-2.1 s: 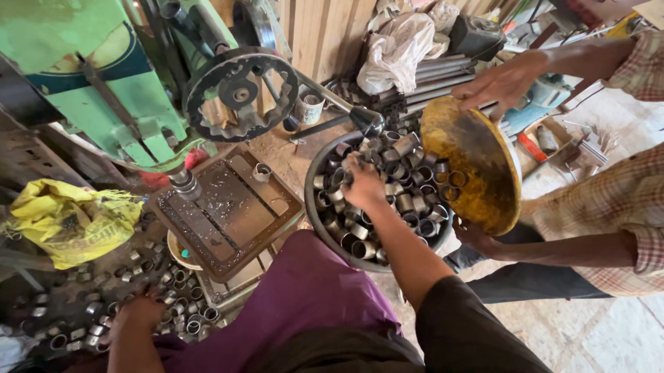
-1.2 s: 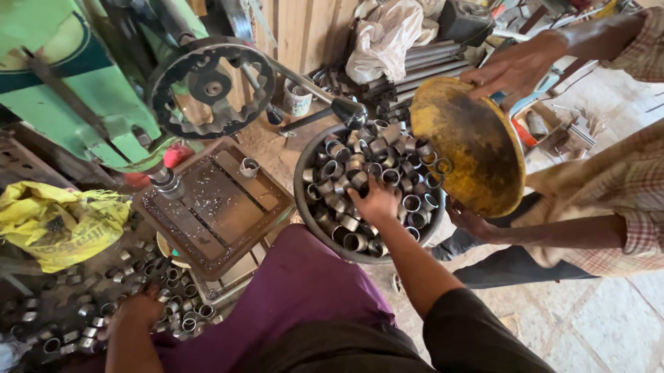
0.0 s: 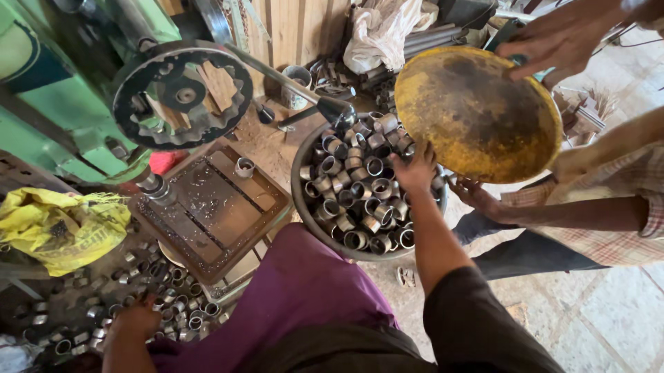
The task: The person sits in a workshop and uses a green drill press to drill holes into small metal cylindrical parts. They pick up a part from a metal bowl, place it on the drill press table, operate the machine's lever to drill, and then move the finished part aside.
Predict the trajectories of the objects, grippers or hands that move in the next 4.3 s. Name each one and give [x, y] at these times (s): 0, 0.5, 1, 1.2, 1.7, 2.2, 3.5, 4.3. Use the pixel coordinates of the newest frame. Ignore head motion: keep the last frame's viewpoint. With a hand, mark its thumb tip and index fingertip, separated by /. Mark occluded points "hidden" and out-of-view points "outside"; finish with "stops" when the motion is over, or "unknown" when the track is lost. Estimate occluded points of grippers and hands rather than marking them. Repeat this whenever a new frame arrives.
red-handled pliers: [151, 284] [155, 289] [161, 286] [167, 280] [217, 271] [258, 276] [186, 257] [185, 251]
short metal pipe sleeve: hidden hidden hidden [383, 177] [345, 194] [282, 250] [198, 232] [198, 227]
drill press feed lever with black knobs: [307, 93] [307, 93] [307, 93] [307, 93] [307, 93] [307, 93] [307, 93] [308, 110]
left hand: [164, 313]/[158, 288] [162, 313]/[164, 289] [157, 321]/[153, 297] [159, 317]/[162, 298] [204, 301]/[214, 285] [240, 311]/[243, 291] [183, 265]/[172, 262] [181, 264]/[171, 256]
right hand: [393, 158]/[422, 137] [379, 175]/[389, 157] [384, 170]/[401, 161] [376, 183]/[387, 168] [346, 201]/[343, 180] [292, 278]/[272, 240] [337, 187]/[340, 168] [312, 121]/[312, 124]

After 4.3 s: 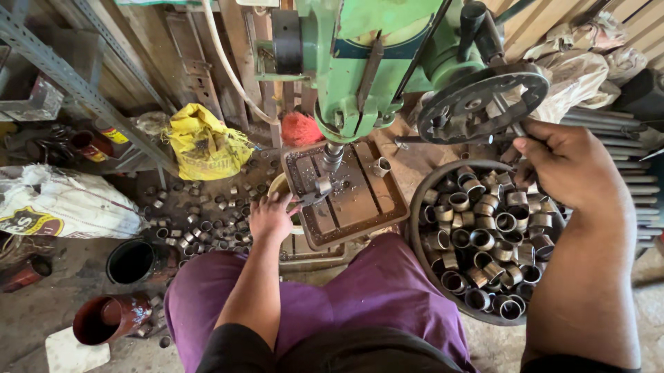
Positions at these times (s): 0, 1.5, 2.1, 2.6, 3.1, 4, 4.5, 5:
drill press feed lever with black knobs: [519, 131] [491, 141] [488, 144] [488, 144] [476, 140] [503, 57] [497, 140] [501, 133]
right hand: [514, 142]/[507, 144] [478, 148]/[488, 131] [477, 150]/[493, 135] [477, 150]/[488, 134] [464, 146]/[463, 149] [535, 66]/[530, 44] [487, 150]/[492, 134] [494, 149]/[491, 150]

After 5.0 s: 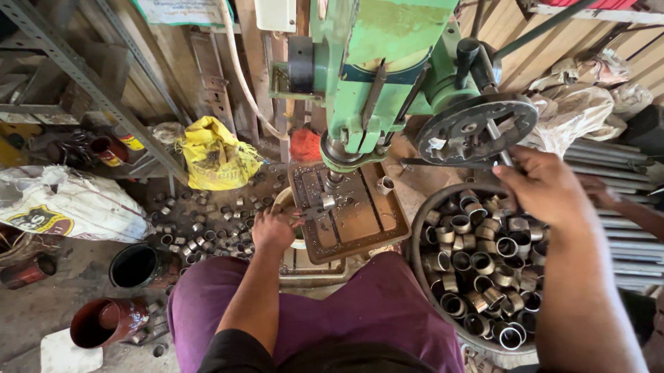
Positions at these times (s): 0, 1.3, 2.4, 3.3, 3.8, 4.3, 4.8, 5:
red-handled pliers: [310, 213] [309, 215] [224, 235] [362, 249] [355, 249] [334, 240] [312, 213] [313, 214]
short metal pipe sleeve: hidden hidden [487, 250] [395, 242] [388, 241] [353, 225] [330, 201] [330, 201]
drill press feed lever with black knobs: [504, 155] [603, 145] [562, 151] [562, 151] [562, 151] [562, 151] [559, 160] [530, 162]
left hand: [302, 220]/[297, 209] [303, 222]/[292, 215] [231, 248]/[208, 233] [340, 258]/[342, 249] [335, 260]/[339, 255] [324, 243]/[315, 231] [306, 223]/[296, 215] [307, 224]/[296, 215]
right hand: [497, 171]/[494, 171] [584, 165]/[638, 137] [478, 264]/[494, 235] [402, 247]/[400, 235] [390, 252]/[392, 227] [458, 213]/[448, 209] [574, 161]/[569, 144] [536, 181]/[525, 162]

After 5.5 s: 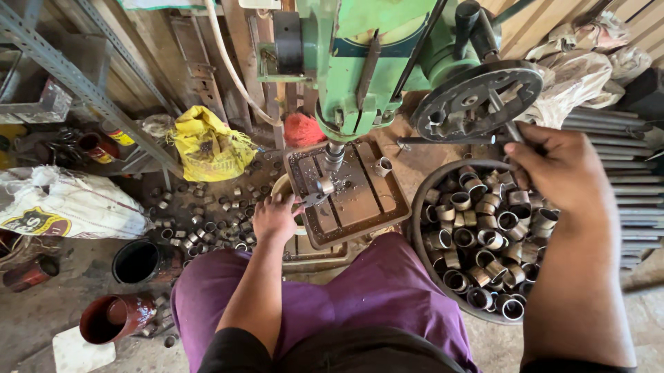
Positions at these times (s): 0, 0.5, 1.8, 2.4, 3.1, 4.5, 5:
drill press feed lever with black knobs: [515, 133] [484, 138] [481, 141] [477, 140] [471, 137] [494, 128] [484, 132]
right hand: [507, 150]/[504, 134] [474, 148]/[475, 133] [472, 148]/[477, 133] [473, 145]/[471, 135] [491, 107]/[482, 108] [480, 133]/[480, 126] [467, 141]/[476, 133]

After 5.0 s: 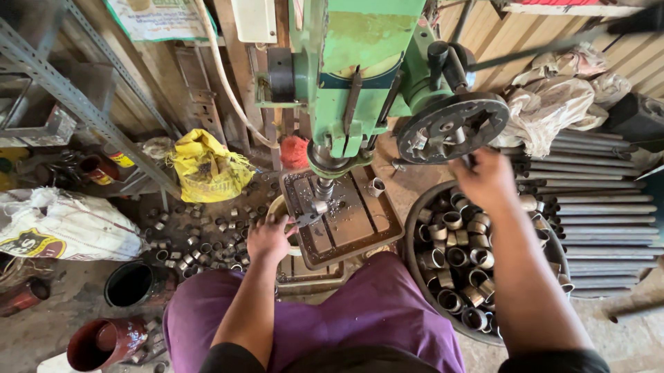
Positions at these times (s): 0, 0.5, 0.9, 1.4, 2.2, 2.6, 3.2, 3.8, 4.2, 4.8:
red-handled pliers: [304, 220] [301, 217] [278, 221] [227, 243] [343, 254] [339, 254] [327, 246] [306, 220] stops
short metal pipe sleeve: [320, 207] [318, 203] [295, 202] hidden hidden hidden hidden hidden hidden hidden
short metal pipe sleeve: hidden hidden hidden [504, 250] [371, 246] [362, 244] [346, 232] [320, 208] stops
drill press feed lever with black knobs: [467, 155] [645, 95] [536, 148] [536, 148] [536, 148] [536, 148] [536, 148] [527, 146] [500, 154] [497, 154]
left hand: [295, 229]/[285, 225] [295, 227]/[288, 217] [263, 246]/[260, 230] [238, 255]/[226, 240] [311, 279]/[326, 267] [310, 277]/[328, 267] [302, 260]/[307, 250] [299, 230]/[291, 223] stops
right hand: [451, 163]/[460, 156] [534, 162]/[647, 115] [524, 207]/[529, 209] [500, 252]/[504, 242] [384, 243]/[372, 240] [373, 241]/[362, 238] [380, 223]/[379, 208] [549, 154]/[536, 132] [504, 166]/[493, 160] [497, 165]/[487, 161]

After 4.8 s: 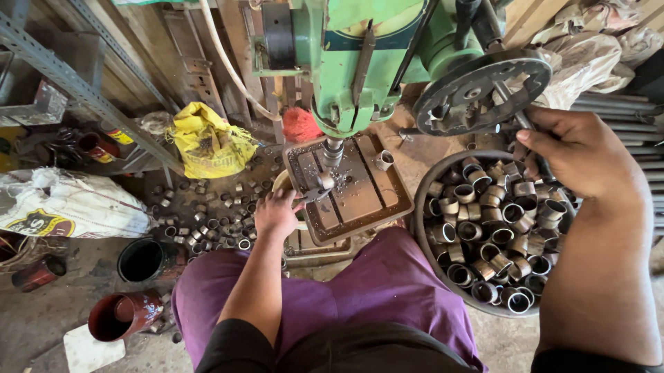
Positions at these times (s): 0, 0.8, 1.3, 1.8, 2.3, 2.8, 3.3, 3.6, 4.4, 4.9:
drill press feed lever with black knobs: [526, 124] [496, 131] [491, 131] [482, 131] [475, 129] [479, 120] [515, 22] [505, 130] [497, 131] [490, 126]
right hand: [518, 136]/[506, 131] [479, 141]/[479, 127] [476, 140]/[482, 121] [470, 136]/[474, 118] [470, 132]/[470, 122] [511, 45]/[488, 47] [534, 65]/[516, 38] [489, 143]/[494, 105] [485, 137]/[481, 119] [490, 131]/[497, 113]

